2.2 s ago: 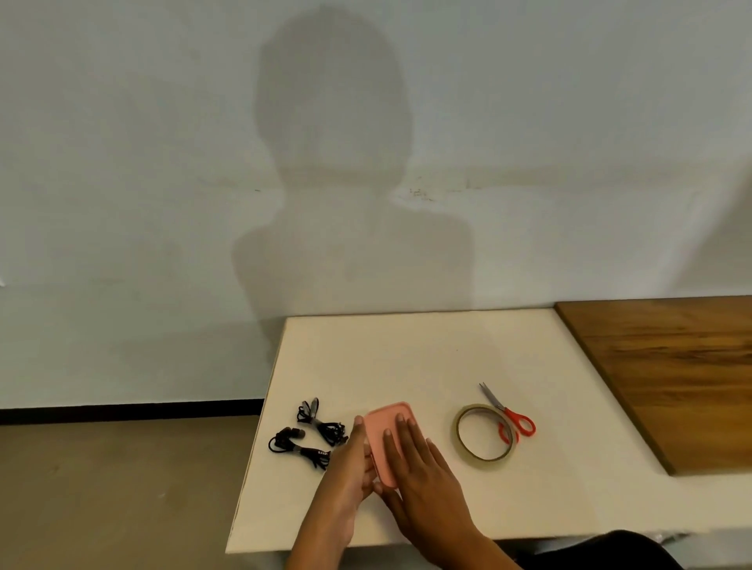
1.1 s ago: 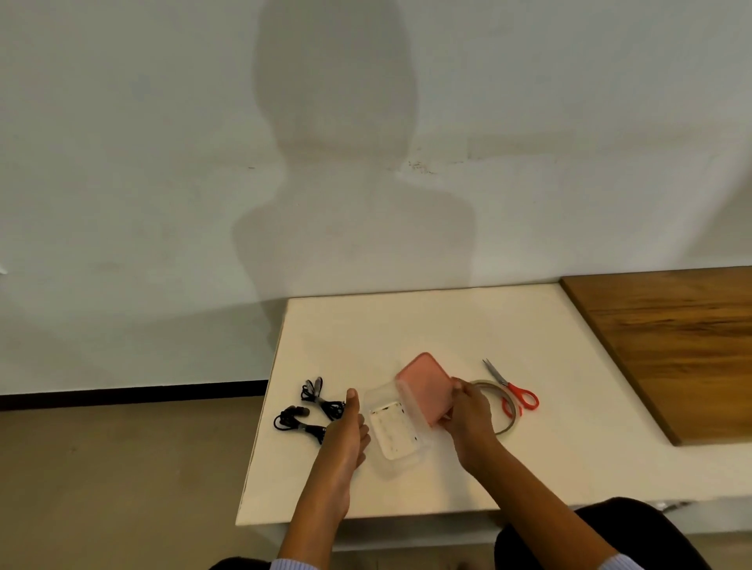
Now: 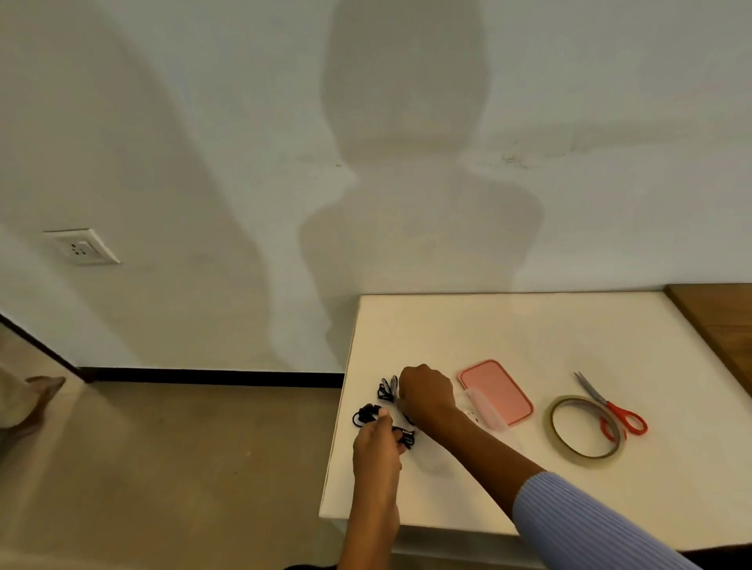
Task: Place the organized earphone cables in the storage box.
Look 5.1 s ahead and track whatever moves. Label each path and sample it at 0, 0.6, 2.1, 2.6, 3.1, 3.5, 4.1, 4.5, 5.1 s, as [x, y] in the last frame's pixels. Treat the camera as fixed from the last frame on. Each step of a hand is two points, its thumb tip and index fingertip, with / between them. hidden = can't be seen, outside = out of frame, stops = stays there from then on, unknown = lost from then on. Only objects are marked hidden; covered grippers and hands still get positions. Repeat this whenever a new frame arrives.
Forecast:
pink plastic lid: [496, 393] [496, 393] [496, 393] [496, 393] [492, 384] [496, 374] [487, 436] [476, 437] [473, 433]
clear plastic storage box: [461, 431] [461, 431] [461, 431] [461, 431] [461, 431] [475, 435] [475, 460] hidden hidden
black earphone bundle with grey tie: [394, 394] [482, 418] [482, 447] [482, 447] [482, 447] [482, 447] hidden hidden hidden
black earphone bundle: [384, 425] [386, 428] [484, 394] [487, 430] [487, 430] [487, 430] hidden hidden hidden
left hand: [383, 411]/[392, 416] [381, 421]/[392, 423] [397, 408]/[411, 418] [426, 407]/[439, 415] [435, 402]/[453, 417] [429, 402]/[447, 419] [455, 435]/[465, 451] [473, 450]/[452, 429] [464, 455]/[438, 435]
right hand: [410, 391]/[408, 398] [486, 417]/[494, 425] [481, 397]/[481, 392] [490, 399]/[498, 406] [493, 410]/[495, 391] [496, 388]/[501, 394] [526, 434]/[510, 431] [500, 440]/[502, 434] [501, 443]/[503, 441]

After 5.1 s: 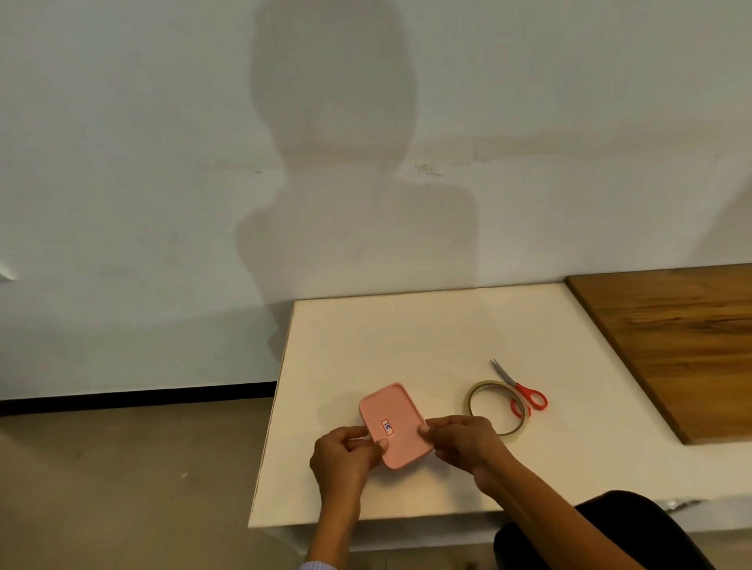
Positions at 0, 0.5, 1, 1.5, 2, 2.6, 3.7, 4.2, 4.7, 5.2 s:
pink plastic lid: [396, 425] [396, 427] [404, 430] [404, 429] [405, 430] [404, 429] [402, 389] [405, 376] stops
roll of tape: [496, 409] [496, 409] [496, 409] [496, 409] [496, 409] [496, 409] [462, 390] [456, 383] stops
red-handled scissors: [518, 388] [518, 388] [518, 388] [518, 388] [518, 388] [518, 388] [518, 388] [518, 388] [506, 380] [503, 382]
left hand: [388, 447]/[366, 431] [395, 430]/[361, 408] [378, 447]/[369, 446] [370, 408]/[378, 417] [363, 402]/[371, 415] [370, 443]/[363, 439] [439, 397]/[427, 353] [417, 393]/[418, 355] [419, 390]/[421, 355] [413, 394]/[419, 357]
right hand: [422, 431]/[425, 429] [421, 407]/[425, 402] [431, 421]/[438, 424] [432, 418]/[436, 417] [433, 418]/[437, 419] [436, 443]/[443, 442] [463, 433]/[453, 420] [482, 435]/[475, 404] [490, 435]/[492, 409] [499, 398]/[501, 387]

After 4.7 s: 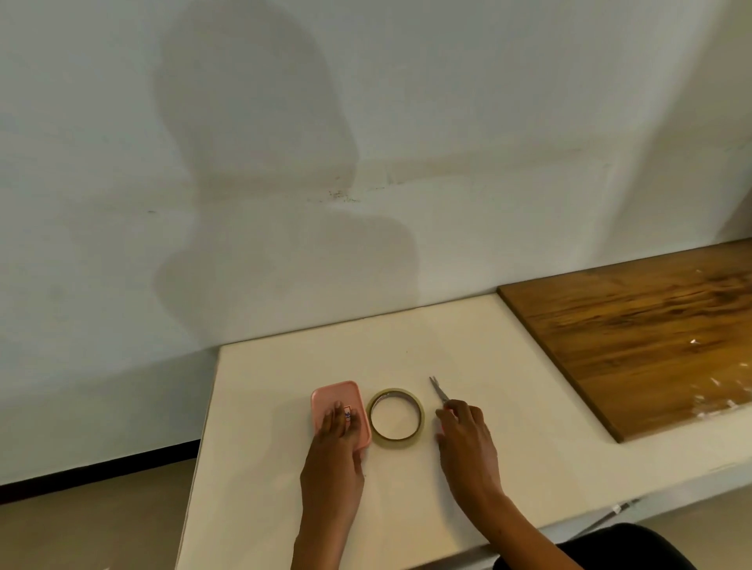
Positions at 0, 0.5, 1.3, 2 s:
left hand: [356, 433]/[355, 393] [349, 439]/[352, 395] [347, 440]/[349, 395] [321, 447]/[321, 421]
right hand: [438, 466]/[436, 437] [442, 425]/[443, 412] [441, 426]/[444, 418] [442, 436]/[442, 424]

